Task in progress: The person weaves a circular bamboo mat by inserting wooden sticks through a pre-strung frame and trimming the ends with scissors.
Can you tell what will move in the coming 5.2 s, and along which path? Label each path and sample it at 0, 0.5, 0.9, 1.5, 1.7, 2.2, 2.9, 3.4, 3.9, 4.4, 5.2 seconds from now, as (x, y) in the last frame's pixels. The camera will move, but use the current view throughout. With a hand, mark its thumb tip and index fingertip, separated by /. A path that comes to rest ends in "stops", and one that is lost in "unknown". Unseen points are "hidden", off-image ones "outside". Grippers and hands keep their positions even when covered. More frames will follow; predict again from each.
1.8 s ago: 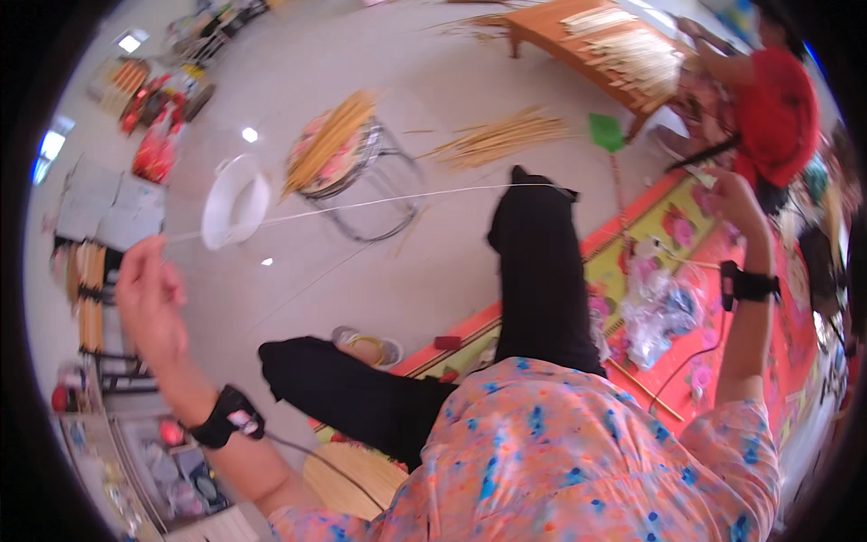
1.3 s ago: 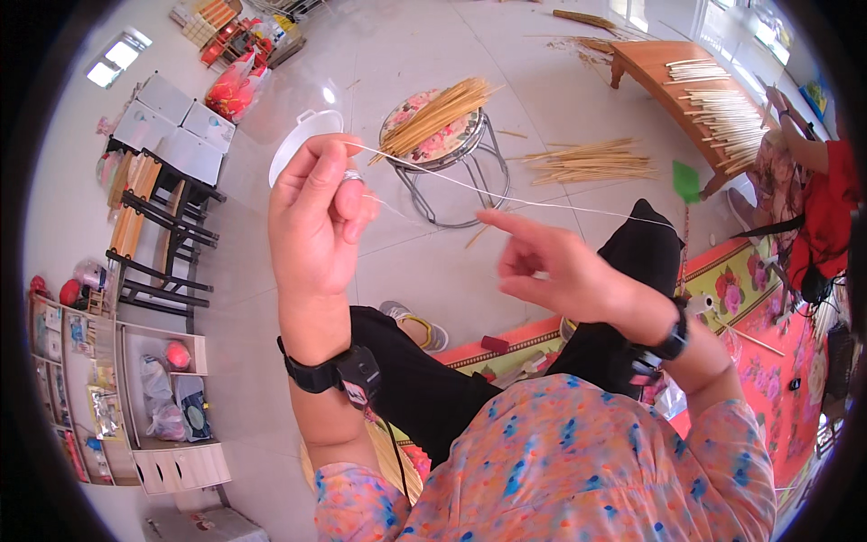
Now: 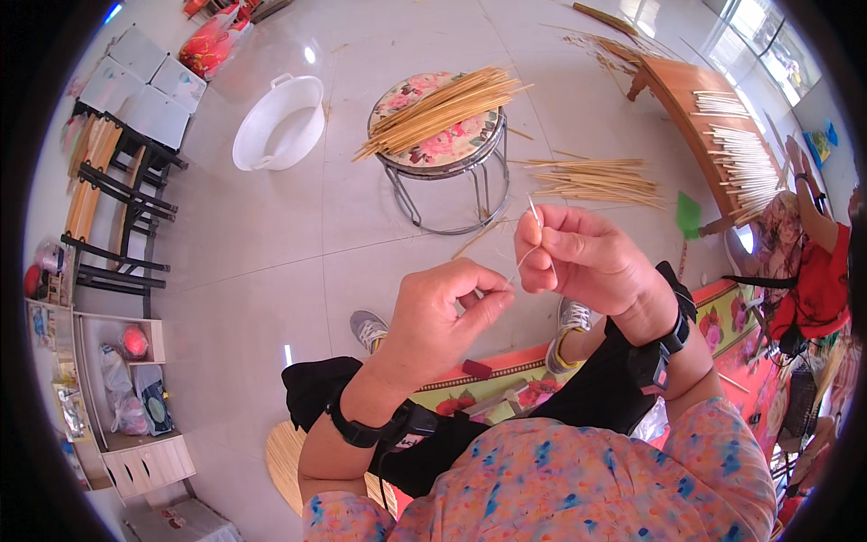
white thread: (526, 257) (508, 274) (499, 280) (516, 263) (524, 256) (552, 226) (714, 185) (550, 460) (493, 387) (250, 363) (452, 249)
left hand: (505, 303)/(501, 279) (487, 298)/(480, 306) (415, 265)/(455, 276) (469, 276)/(460, 207) (465, 281)/(463, 218) (271, 364)/(259, 339) (173, 406)/(158, 390) (629, 401)/(656, 328) (238, 296)/(249, 295) (125, 297)/(130, 279) (389, 284)/(398, 272)
right hand: (549, 230)/(533, 244) (547, 233)/(538, 245) (523, 270)/(519, 283) (558, 223)/(549, 233) (574, 207)/(566, 213) (699, 146)/(696, 145) (738, 172)/(731, 177) outside unknown

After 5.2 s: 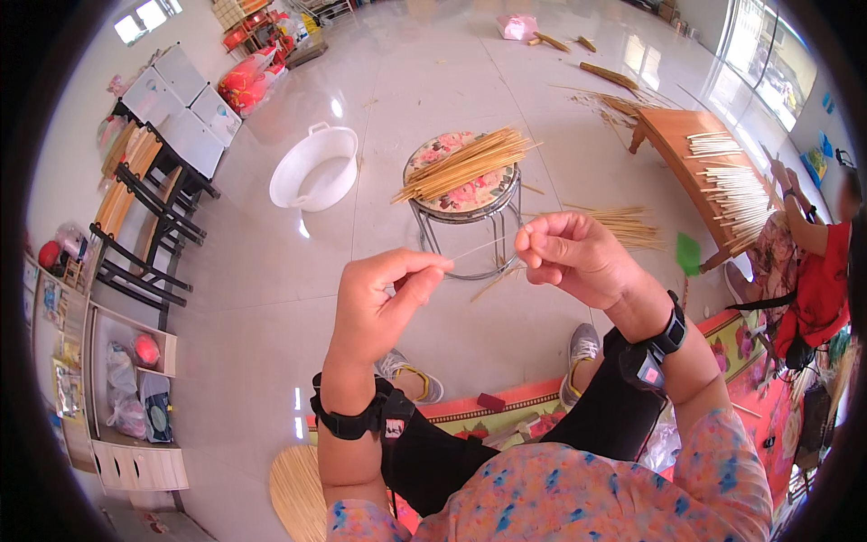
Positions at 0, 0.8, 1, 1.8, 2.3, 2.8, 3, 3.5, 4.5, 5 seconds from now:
white thread: (482, 247) (512, 272) (526, 259) (510, 282) (504, 291) (516, 255) (506, 256) (518, 255) (528, 249) (510, 268)
long sewing needle: hidden hidden hidden (513, 263) (494, 253) (506, 270) (511, 279) (523, 296) (514, 282) hidden
left hand: (435, 275)/(442, 266) (500, 250)/(516, 260) (491, 249)/(495, 242) (493, 245)/(515, 260) (483, 241)/(494, 242) (465, 238)/(474, 236) (499, 254)/(508, 249) (515, 268)/(520, 270) (508, 264)/(510, 263) (498, 255)/(498, 249)
right hand: (539, 240)/(520, 247) (526, 276)/(511, 278) (536, 269)/(521, 272) (521, 288)/(510, 294) (518, 301)/(506, 303) (530, 268)/(516, 219) (523, 263)/(513, 215) (523, 251)/(507, 244) (530, 255)/(532, 261) (516, 282)/(518, 278)

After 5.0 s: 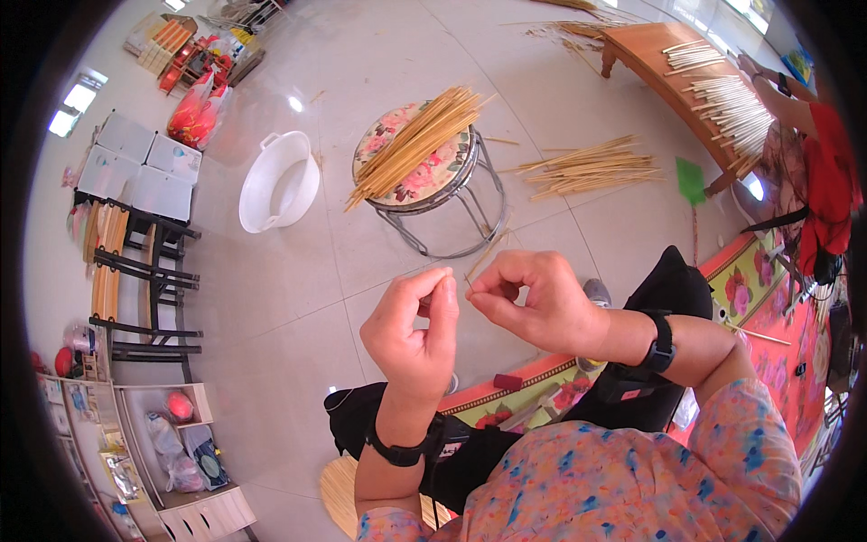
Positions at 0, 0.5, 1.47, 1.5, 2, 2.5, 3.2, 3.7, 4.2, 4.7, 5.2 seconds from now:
long sewing needle: hidden hidden hidden hidden hidden hidden hidden hidden hidden (478, 299) (487, 321)
left hand: (445, 280)/(444, 272) (470, 285)/(463, 283) (471, 284)/(465, 285) (471, 284)/(465, 285) (463, 284)/(462, 286) unknown
right hand: (478, 302)/(480, 294) (478, 298)/(489, 286) (482, 297)/(493, 286) (482, 296)/(493, 286) (482, 296)/(493, 286) (482, 296)/(494, 288) (483, 299)/(494, 290) (484, 302)/(495, 291) (485, 304)/(494, 296) (486, 295)/(486, 280) (483, 286)/(485, 277)

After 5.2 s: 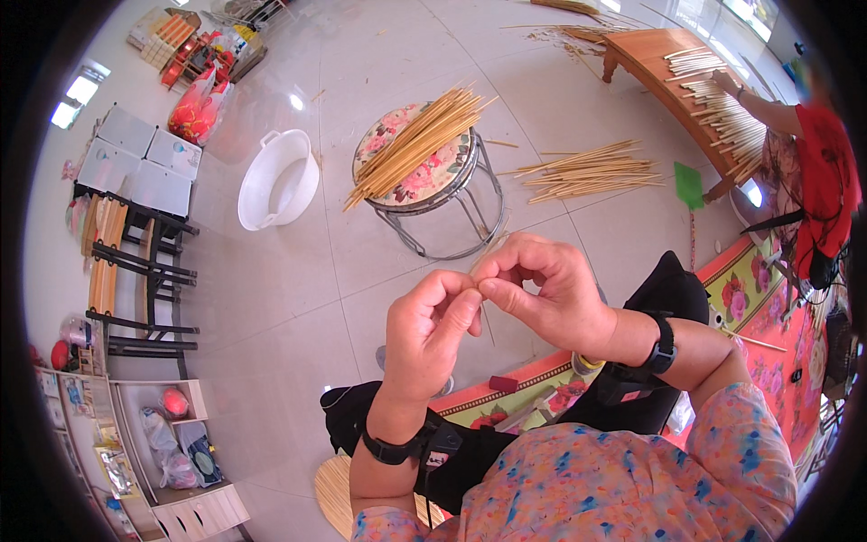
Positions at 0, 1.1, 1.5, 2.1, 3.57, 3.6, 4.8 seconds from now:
white thread: (477, 285) (478, 277) (478, 274) (484, 287) (485, 282) (485, 282) (451, 281)
long sewing needle: (486, 321) (492, 331) (483, 323) (497, 324) (487, 342) (487, 343) (396, 264)
left hand: (471, 294)/(479, 297) (471, 291)/(480, 299) (466, 289)/(475, 299) (481, 295)/(487, 299) (472, 307)/(481, 314) (471, 307)/(480, 314) (425, 271)/(430, 271)
right hand: (483, 287)/(484, 278) (486, 287)/(488, 296) (495, 270)/(487, 271) (492, 285)/(492, 285) (493, 279)/(473, 257) (490, 288)/(469, 262) (491, 260)/(477, 279)

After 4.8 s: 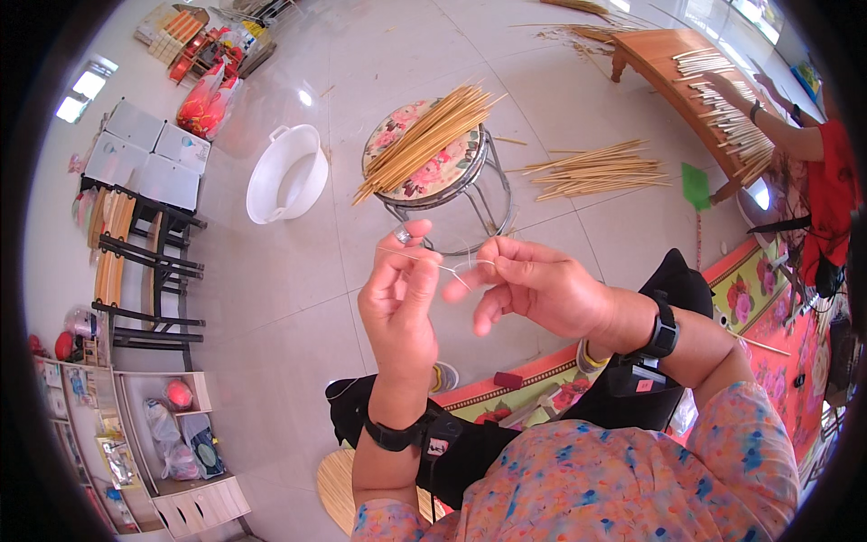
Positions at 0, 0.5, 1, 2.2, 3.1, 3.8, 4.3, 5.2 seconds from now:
white thread: (458, 272) (407, 271) (398, 276) (492, 279) (458, 254) (474, 200) (455, 274) (479, 272)
long sewing needle: (404, 255) (302, 262) hidden hidden hidden hidden hidden hidden
left hand: (432, 262)/(437, 262) (286, 266)/(301, 262) (267, 274)/(278, 271) (485, 283)/(491, 293) (402, 284)/(400, 279) (369, 294)/(370, 286) (442, 277)/(441, 271) (405, 272)/(398, 239)
right hand: (498, 253)/(484, 271) (499, 260)/(494, 279) (497, 268)/(493, 285) (491, 265)/(487, 266) (542, 184)/(527, 178) (596, 117)/(589, 121) (466, 286)/(459, 279) (535, 189)/(528, 199)

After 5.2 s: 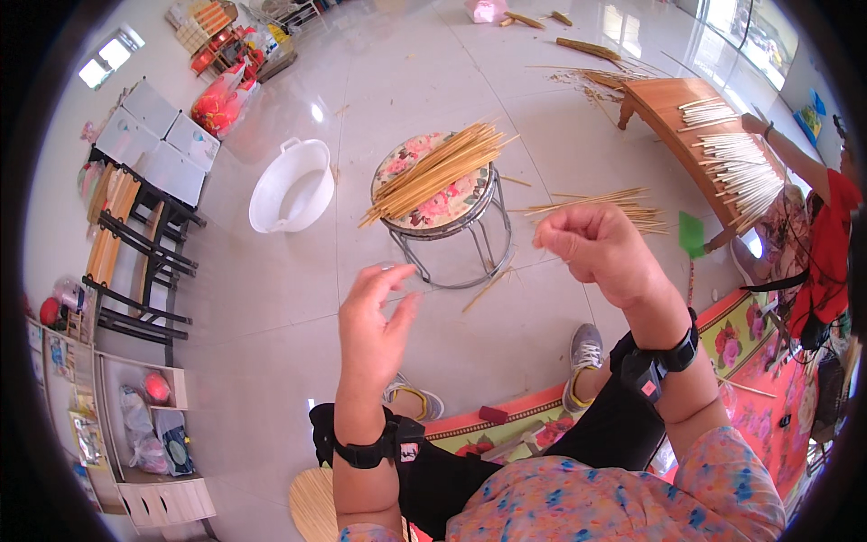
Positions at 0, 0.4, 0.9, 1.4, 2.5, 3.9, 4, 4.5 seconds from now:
round bamboo mat: (336, 512) (336, 512) (336, 512) (336, 512) (378, 506) (295, 517) (274, 517) (218, 459)
left hand: (410, 299)/(407, 266) (479, 317)/(483, 295) (467, 314)/(459, 285) (467, 320)/(475, 308) outside outside outside (169, 479)/(171, 479)
right hand: (546, 231)/(538, 241) (503, 302)/(496, 305) (494, 343)/(457, 279) (498, 369)/(453, 303) (449, 223)/(443, 223) (495, 250)/(489, 254) (510, 248)/(505, 254) (549, 270)/(543, 277)

